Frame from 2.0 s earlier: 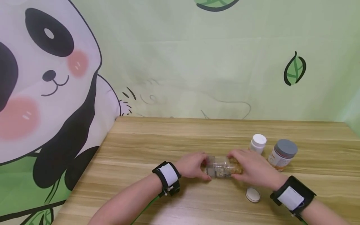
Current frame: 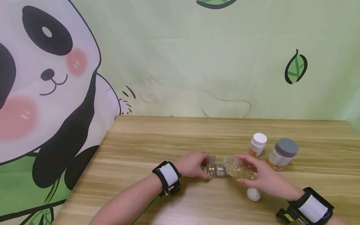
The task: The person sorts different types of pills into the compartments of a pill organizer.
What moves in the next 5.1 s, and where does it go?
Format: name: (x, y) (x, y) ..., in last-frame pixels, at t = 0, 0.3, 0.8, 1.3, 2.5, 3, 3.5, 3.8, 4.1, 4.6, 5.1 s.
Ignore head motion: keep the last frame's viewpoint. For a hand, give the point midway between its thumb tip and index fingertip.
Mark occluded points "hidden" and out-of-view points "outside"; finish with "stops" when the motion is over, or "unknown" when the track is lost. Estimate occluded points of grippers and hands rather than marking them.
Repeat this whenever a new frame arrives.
clear pill jar with yellow capsules: (239, 169) (238, 183) (232, 199) stops
gold jar lid with orange label: (253, 194) (253, 194) hidden hidden (249, 179) (237, 183) (235, 190) stops
left hand: (205, 168) (206, 167) (206, 167) (204, 166) (229, 192) (229, 191) (229, 189) (228, 191) stops
right hand: (228, 164) (228, 176) (222, 193) (222, 193) (239, 174) (231, 178) (230, 185) (223, 182) (227, 180) (226, 186) (225, 187)

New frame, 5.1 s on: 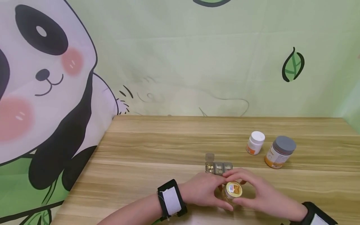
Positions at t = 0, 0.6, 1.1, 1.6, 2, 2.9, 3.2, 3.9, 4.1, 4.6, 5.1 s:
clear pill jar with yellow capsules: (232, 195) (232, 195) (232, 196) (232, 195) (232, 196) (232, 196) (231, 196) (232, 196) (231, 196) (232, 196) (254, 180)
gold jar lid with orange label: (234, 189) (234, 190) (234, 190) (234, 190) (234, 190) (235, 191) (234, 190) (234, 191) (234, 191) (235, 190) (258, 172)
left hand: (226, 191) (226, 192) (228, 191) (227, 192) (229, 189) (228, 191) (228, 191) (227, 191) (227, 190) (222, 189) (209, 180)
right hand: (223, 186) (224, 182) (218, 185) (225, 183) (220, 185) (225, 186) (224, 185) (223, 188) (222, 187) (222, 185) (242, 168)

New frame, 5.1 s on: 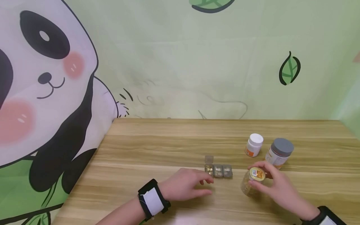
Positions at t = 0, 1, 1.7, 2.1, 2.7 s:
clear pill jar with yellow capsules: (253, 182) (254, 168) (255, 165) stops
gold jar lid with orange label: (257, 174) (258, 159) stops
left hand: (208, 182) (201, 174) (204, 158) (206, 163) unknown
right hand: (241, 170) (241, 153) (211, 166) (212, 166) unknown

